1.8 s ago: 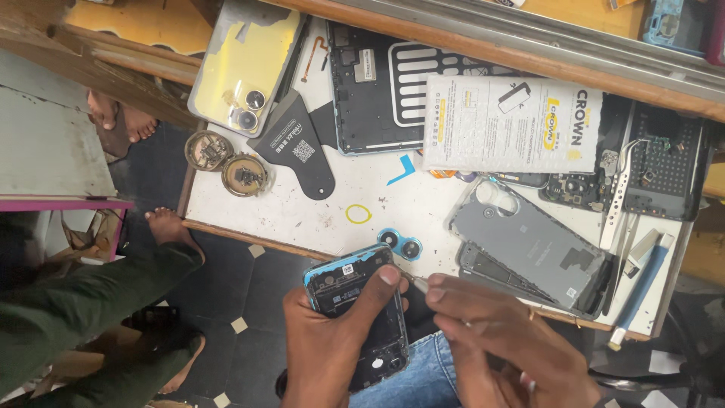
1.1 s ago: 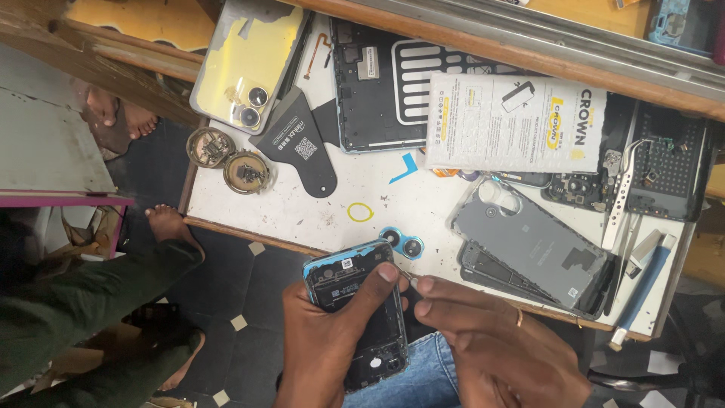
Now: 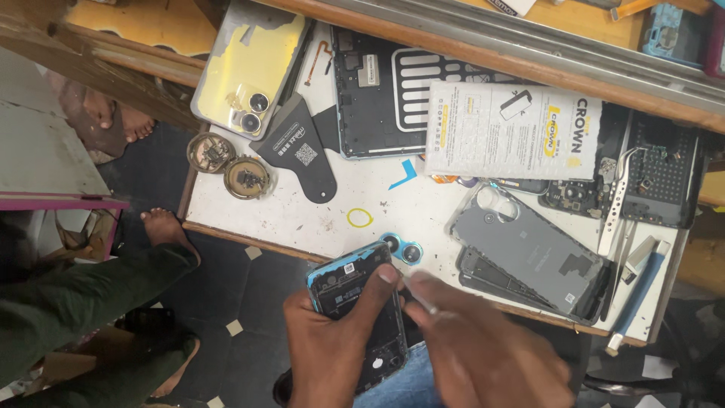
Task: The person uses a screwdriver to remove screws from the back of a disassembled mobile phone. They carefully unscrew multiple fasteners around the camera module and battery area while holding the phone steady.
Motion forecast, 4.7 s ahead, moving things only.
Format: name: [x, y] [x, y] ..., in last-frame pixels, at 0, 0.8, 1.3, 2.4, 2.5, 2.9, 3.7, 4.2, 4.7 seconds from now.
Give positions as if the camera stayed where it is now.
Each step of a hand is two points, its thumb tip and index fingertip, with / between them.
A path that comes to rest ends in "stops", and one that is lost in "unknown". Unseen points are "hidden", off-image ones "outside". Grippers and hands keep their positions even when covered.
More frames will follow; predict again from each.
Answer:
opened phone with blue frame: [360, 317] [349, 314] [317, 306] [351, 313] [354, 313] [356, 312] [357, 312] [361, 317] [363, 320]
silver screwdriver with red cap: [435, 309] [448, 296] [423, 222] [454, 248] [456, 249] [458, 251] [463, 266] [465, 273] [468, 277]
left hand: [389, 273]/[391, 273] [379, 267]/[383, 269] [342, 246]/[347, 253] [369, 251]/[373, 258] [370, 252]/[374, 259] [373, 254]/[377, 258] [382, 270]/[388, 267] [386, 275]/[391, 275] [388, 278]/[394, 276]
right hand: [415, 306]/[430, 310] [430, 289]/[468, 293] [414, 226]/[433, 228] [448, 258]/[478, 245] [447, 257]/[479, 244] [451, 259]/[483, 247] [456, 267]/[488, 257] [460, 274]/[492, 265] [463, 279]/[495, 271]

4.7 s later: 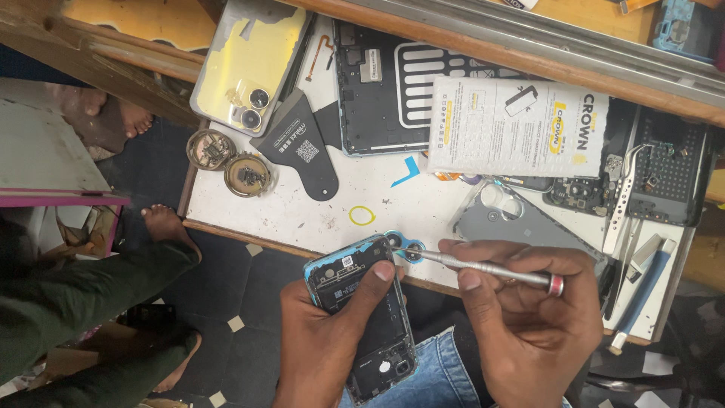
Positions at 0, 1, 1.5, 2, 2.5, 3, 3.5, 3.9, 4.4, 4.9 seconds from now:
opened phone with blue frame: [360, 316] [358, 322] [360, 327] [356, 325] [357, 321] [361, 329] [325, 313] [314, 303] [324, 296] [381, 284]
silver screwdriver with red cap: [481, 267] [476, 297] [467, 299] [469, 282] [471, 269] [505, 256] [430, 203] [414, 196] [450, 213] [483, 254]
left hand: [390, 269]/[396, 268] [387, 278]/[392, 275] [392, 282]/[394, 270] [389, 278]/[390, 277] [384, 278]/[393, 272] [358, 268]/[387, 251] [266, 218]/[348, 238] [272, 208]/[339, 233] [279, 205]/[355, 232] [333, 200]/[403, 207]
right hand: [476, 270]/[514, 260] [462, 298]/[504, 289] [431, 285]/[469, 276] [435, 276]/[477, 248] [443, 277]/[494, 252] [482, 255]/[531, 240] [416, 207]/[438, 205] [399, 199]/[417, 195] [445, 221]/[479, 210] [479, 255]/[513, 237]

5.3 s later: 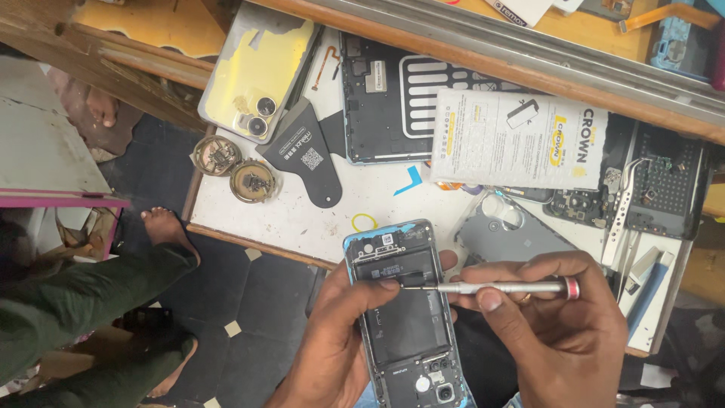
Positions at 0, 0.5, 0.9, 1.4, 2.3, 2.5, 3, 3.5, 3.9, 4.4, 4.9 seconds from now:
opened phone with blue frame: [406, 316] [396, 321] [402, 333] [417, 336] [416, 335] [414, 336] [414, 338] [408, 335] [404, 336] [406, 339] [404, 346]
silver screwdriver with red cap: [493, 288] [488, 291] [510, 284] [509, 277] [507, 274] [505, 275] [508, 279] [504, 311] [493, 327] [493, 313] [498, 322]
left hand: [389, 285]/[418, 244] [388, 290]/[412, 253] [406, 300]/[415, 251] [425, 311]/[436, 263] [428, 309]/[434, 271] [425, 309]/[431, 269] [423, 313]/[432, 270] [421, 316]/[419, 267] [415, 318]/[419, 275] [414, 317]/[402, 257] [412, 327]/[400, 265]
right hand: [495, 291]/[521, 273] [490, 294]/[516, 274] [516, 280]/[542, 269] [516, 273]/[543, 259] [511, 269]/[530, 261] [507, 270]/[529, 258] [508, 272]/[535, 263] [491, 301]/[549, 301] [464, 330]/[486, 323] [465, 313]/[489, 289] [471, 324]/[479, 305]

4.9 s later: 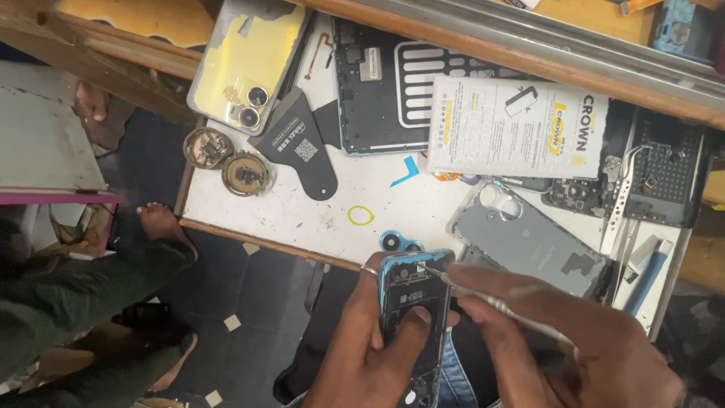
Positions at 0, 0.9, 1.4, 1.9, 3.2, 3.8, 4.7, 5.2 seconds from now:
opened phone with blue frame: [412, 337] [439, 321] [453, 329] [452, 326] [450, 329] [472, 314] outside outside
silver screwdriver with red cap: [510, 311] [560, 308] [568, 317] [568, 314] [593, 289] [591, 313] outside outside
left hand: [420, 318]/[406, 254] [443, 291]/[454, 245] [459, 317]/[460, 252] [459, 315]/[463, 249] [462, 319]/[458, 259] [480, 313]/[477, 248] outside/[724, 333] outside
right hand: [482, 313]/[489, 293] [569, 290]/[611, 286] [573, 297]/[615, 289] [572, 294]/[617, 284] [591, 261]/[629, 261] [582, 300]/[555, 274] outside outside

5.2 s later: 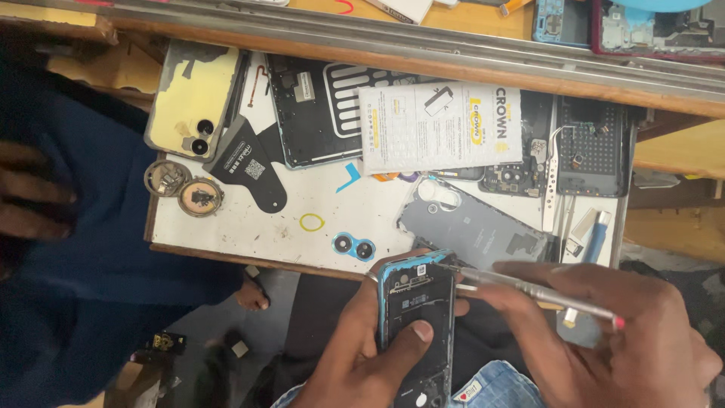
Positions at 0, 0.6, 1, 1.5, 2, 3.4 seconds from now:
opened phone with blue frame: [417, 335] [433, 212] [425, 197] [405, 216] [346, 186] [329, 269]
silver screwdriver with red cap: [532, 291] [563, 270] [537, 241] [502, 233] [432, 186] [437, 239]
left hand: [423, 326]/[425, 264] [435, 193]/[446, 166] [429, 193]/[426, 152] [401, 227]/[403, 164] [334, 205]/[352, 132] [318, 291]/[339, 203]
right hand: [506, 299]/[530, 275] [566, 247]/[535, 257] [518, 223]/[514, 227] [497, 220]/[519, 209] [408, 172]/[412, 182] [423, 226]/[433, 233]

